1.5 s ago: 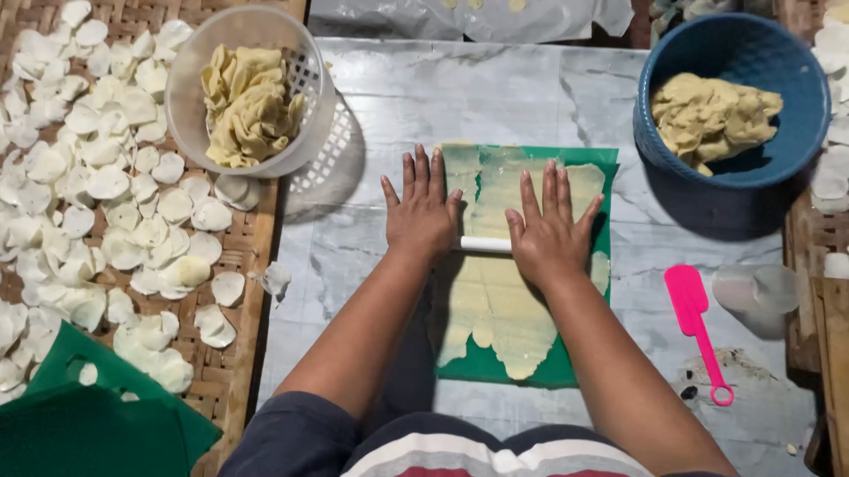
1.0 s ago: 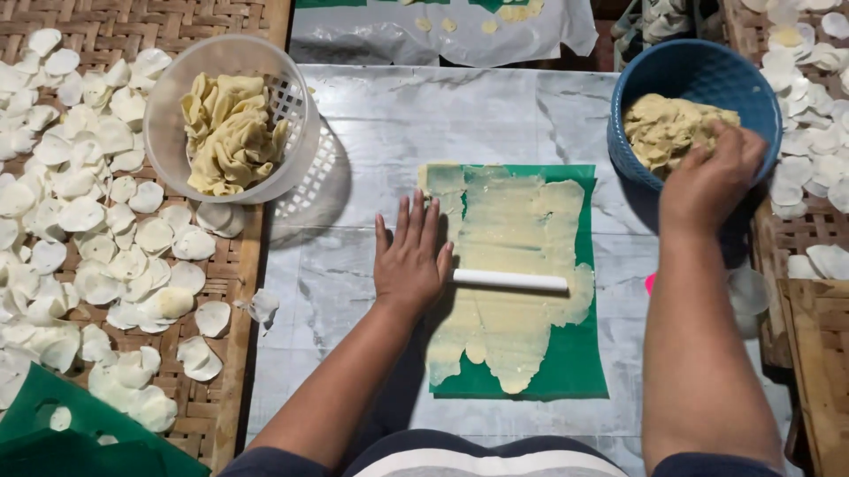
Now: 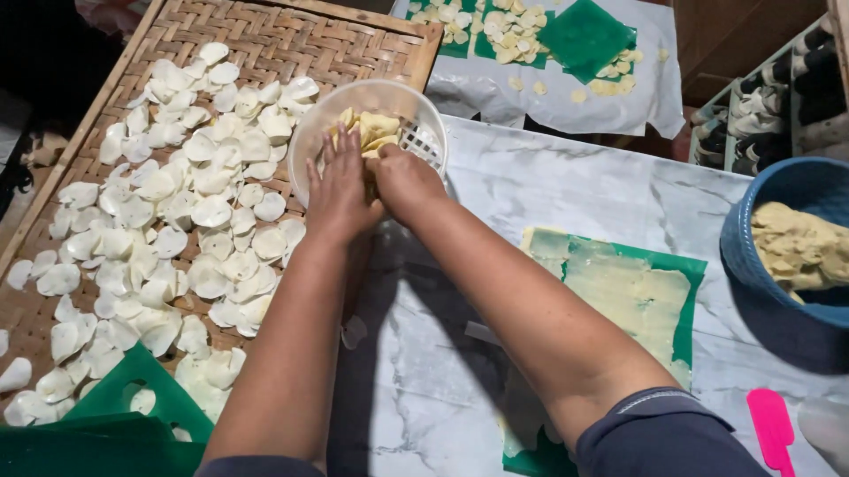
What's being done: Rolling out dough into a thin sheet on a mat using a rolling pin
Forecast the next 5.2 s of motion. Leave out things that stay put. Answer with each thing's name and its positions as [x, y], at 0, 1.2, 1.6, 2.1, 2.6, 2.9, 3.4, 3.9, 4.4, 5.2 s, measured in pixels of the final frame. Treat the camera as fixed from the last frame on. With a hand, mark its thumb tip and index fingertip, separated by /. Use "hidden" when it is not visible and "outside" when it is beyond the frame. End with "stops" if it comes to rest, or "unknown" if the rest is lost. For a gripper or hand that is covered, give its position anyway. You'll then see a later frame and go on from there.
white rolling pin: [494, 335] [535, 357] [598, 288] [579, 282] [571, 247] [565, 259] [550, 262] [549, 316] [547, 259] [548, 259]
left hand: [376, 206]/[353, 130] [497, 360]/[501, 337] [522, 267]/[531, 251] [527, 261]/[524, 236] [522, 197]/[517, 164] [525, 227]/[515, 191] [519, 207]/[503, 181] [510, 308]/[502, 260] [514, 233]/[501, 198] [514, 230]/[522, 212]
right hand: [375, 178]/[367, 175] [586, 292]/[586, 283] [589, 301]/[591, 270] [573, 282]/[578, 246] [566, 208]/[573, 175] [561, 240]/[584, 199] [589, 209]/[611, 184] [567, 330]/[585, 290] [567, 258]/[592, 228] [556, 262]/[575, 222]

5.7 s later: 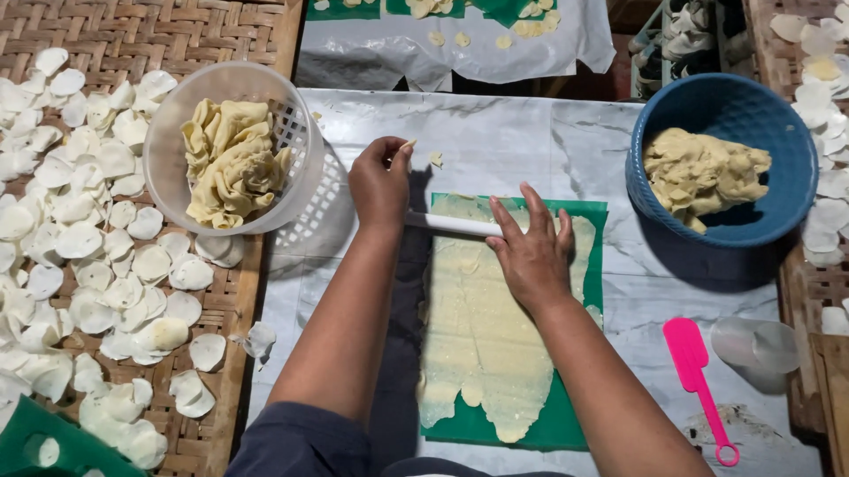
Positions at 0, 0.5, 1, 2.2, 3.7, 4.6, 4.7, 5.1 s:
white rolling pin: [486, 229] [469, 217] [455, 237] [465, 219] [470, 271] [471, 332] [468, 341] [468, 388]
small dough scrap: [406, 146] [434, 237] [436, 249] [436, 249] hidden hidden hidden hidden
left hand: [408, 149]/[406, 146] [434, 236]/[430, 237] [381, 246]/[368, 211] [432, 174]/[405, 138] [421, 207]/[398, 173] [423, 263]/[396, 228] [420, 280]/[397, 244] [428, 367]/[409, 328]
right hand: [488, 239]/[493, 199] [502, 230]/[500, 217] [488, 251]/[479, 231] [486, 197]/[497, 151] [498, 216]/[519, 180] [503, 265]/[519, 230] [501, 280]/[517, 243] [506, 373]/[512, 330]

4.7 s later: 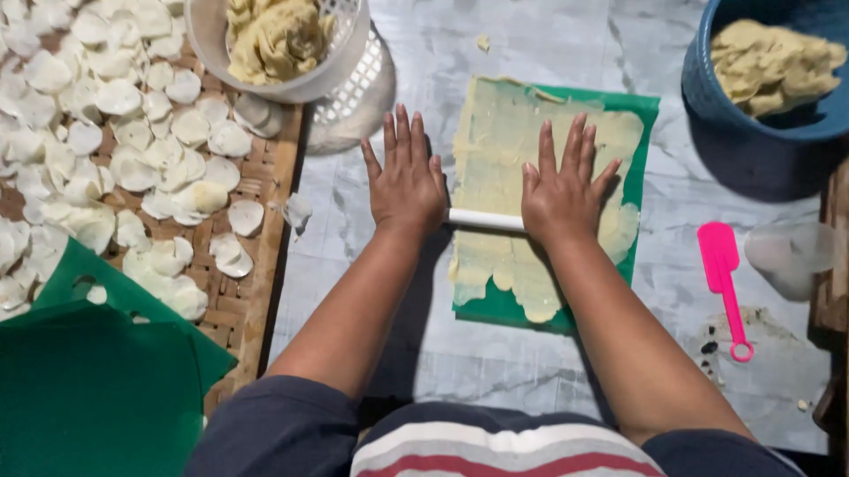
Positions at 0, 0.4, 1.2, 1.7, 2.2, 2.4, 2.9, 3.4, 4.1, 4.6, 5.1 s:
white rolling pin: [486, 220] [483, 257] [485, 300] [514, 362] [674, 292] [674, 286] [661, 254] [661, 254] [661, 254] [661, 254] [629, 259]
thin dough sheet: [520, 193] [520, 193] [520, 193] [549, 227] [541, 248] [528, 263] [528, 196] [528, 196] [528, 196] [523, 238] [521, 239]
green plastic mat: [548, 207] [548, 207] [548, 207] [556, 238] [545, 264] [534, 282] [577, 149] [577, 149] [577, 149] [518, 257] [505, 245]
lump of dough: hidden hidden hidden hidden hidden hidden hidden hidden [676, 215] [628, 230] [629, 213]
left hand: [439, 157]/[416, 117] [441, 247]/[424, 209] [439, 275]/[422, 232] [463, 286]/[461, 250] [483, 302]/[490, 263] [476, 318]/[478, 278] [302, 70]/outside [288, 63]/outside [504, 223]/[509, 153] [524, 283]/[518, 226] [528, 253]/[510, 196]
right hand: [526, 163]/[546, 125] [521, 259]/[531, 217] [522, 279]/[528, 237] [546, 385]/[539, 367] [657, 358]/[695, 333] [627, 313]/[645, 286] [297, 39]/[285, 4] [273, 40]/[271, 29] [671, 207]/[667, 190] [591, 234]/[634, 213] [660, 297]/[661, 269]

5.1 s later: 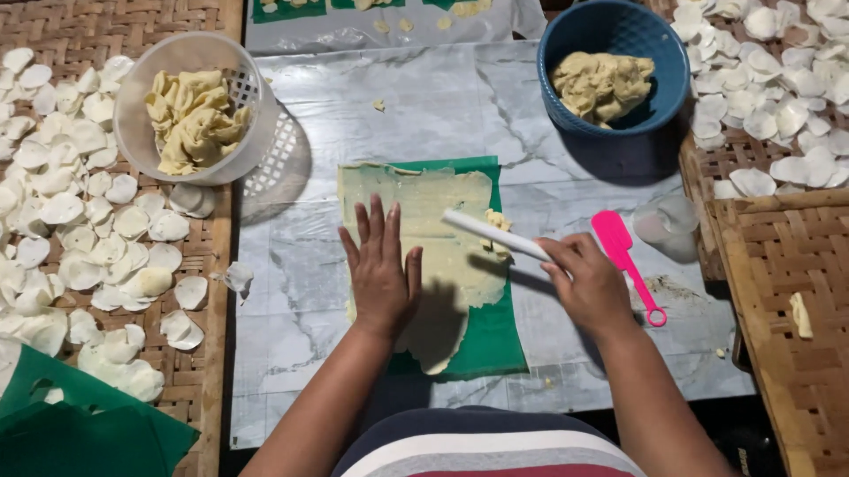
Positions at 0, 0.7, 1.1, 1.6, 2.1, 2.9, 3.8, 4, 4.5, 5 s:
white rolling pin: [517, 244] [508, 242] [512, 245] [509, 272] [498, 245] [492, 214] [486, 281] [480, 272] [475, 246] [471, 231]
thin dough sheet: [427, 254] [427, 254] [427, 254] [427, 254] [427, 254] [427, 254] [407, 306] [397, 279] [390, 238] [390, 238]
green plastic mat: [432, 268] [432, 268] [432, 268] [432, 268] [432, 268] [432, 268] [420, 316] [411, 294] [398, 243] [398, 243]
left hand: [420, 245]/[394, 204] [456, 210]/[446, 172] [457, 229]/[452, 188] [457, 239]/[439, 202] [463, 242]/[447, 209] [497, 273]/[480, 223] [476, 350]/[466, 313] [464, 306]/[459, 299] [427, 243]/[418, 209] [428, 208]/[412, 175]
right hand: [544, 266]/[538, 244] [505, 231]/[522, 198] [502, 253]/[524, 211] [509, 264]/[522, 228] [501, 240]/[515, 207] [493, 185]/[504, 154] [497, 284]/[498, 262] [489, 278]/[493, 247] [469, 245]/[476, 204] [448, 207]/[455, 168]

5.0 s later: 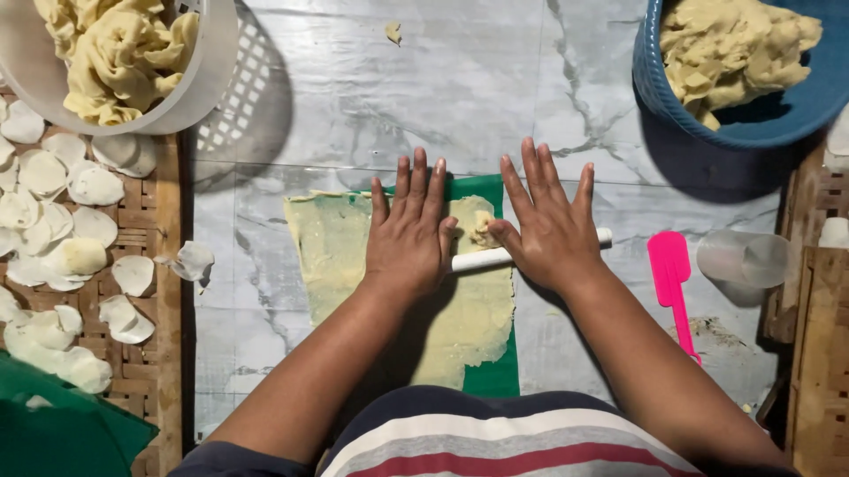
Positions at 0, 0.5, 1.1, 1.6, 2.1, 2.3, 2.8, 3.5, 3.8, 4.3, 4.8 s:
white rolling pin: [508, 254] [511, 292] [511, 262] [510, 253] [503, 207] [500, 192] [514, 229] [506, 206] [499, 181] [504, 157] [498, 203]
left hand: [457, 217]/[441, 162] [464, 276]/[452, 228] [465, 225]/[436, 167] [469, 287]/[452, 238] [459, 197]/[434, 145] [455, 160]/[437, 105] [474, 196]/[470, 153] [475, 215]/[474, 182] [467, 179]/[465, 141] [468, 115]/[450, 63] [456, 202]/[446, 165]
right hand: [485, 222]/[503, 159] [513, 270]/[532, 216] [505, 219]/[526, 163] [533, 228]/[543, 182] [519, 163]/[533, 109] [520, 132]/[537, 74] [523, 260]/[543, 224] [544, 216]/[530, 189] [523, 171]/[521, 132] [534, 109]/[553, 110] [516, 179]/[543, 191]

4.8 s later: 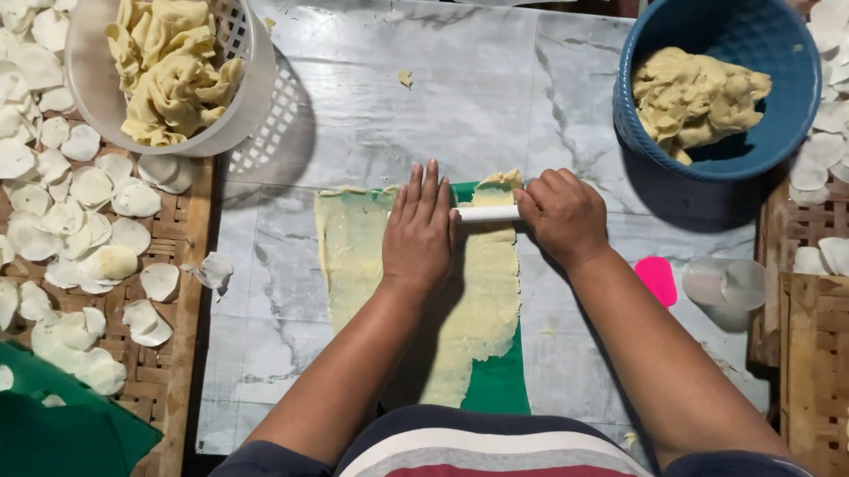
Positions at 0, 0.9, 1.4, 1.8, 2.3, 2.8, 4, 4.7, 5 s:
white rolling pin: [496, 213] [482, 178] [488, 165] [495, 200] [489, 232] [482, 188] [565, 205] [492, 200] [490, 178]
thin dough sheet: [427, 298] [427, 298] [427, 298] [427, 298] [435, 303] [431, 260] [447, 301] [438, 276] [438, 276]
green plastic mat: [427, 305] [427, 305] [427, 305] [427, 305] [436, 306] [431, 266] [443, 312] [435, 286] [435, 286]
left hand: [458, 210]/[449, 178] [441, 131]/[421, 77] [448, 107]/[423, 57] [470, 187]/[443, 130] [439, 234]/[451, 207] [434, 166]/[426, 123] [465, 274]/[457, 220] [442, 171]/[431, 128] [438, 119]/[417, 72]
right hand: [512, 193]/[537, 204] [494, 115]/[517, 61] [498, 94]/[520, 56] [506, 151]/[511, 144] [470, 187]/[467, 182] [492, 164]/[509, 118] [573, 203]/[564, 232] [509, 184]/[509, 144] [503, 130]/[512, 85]

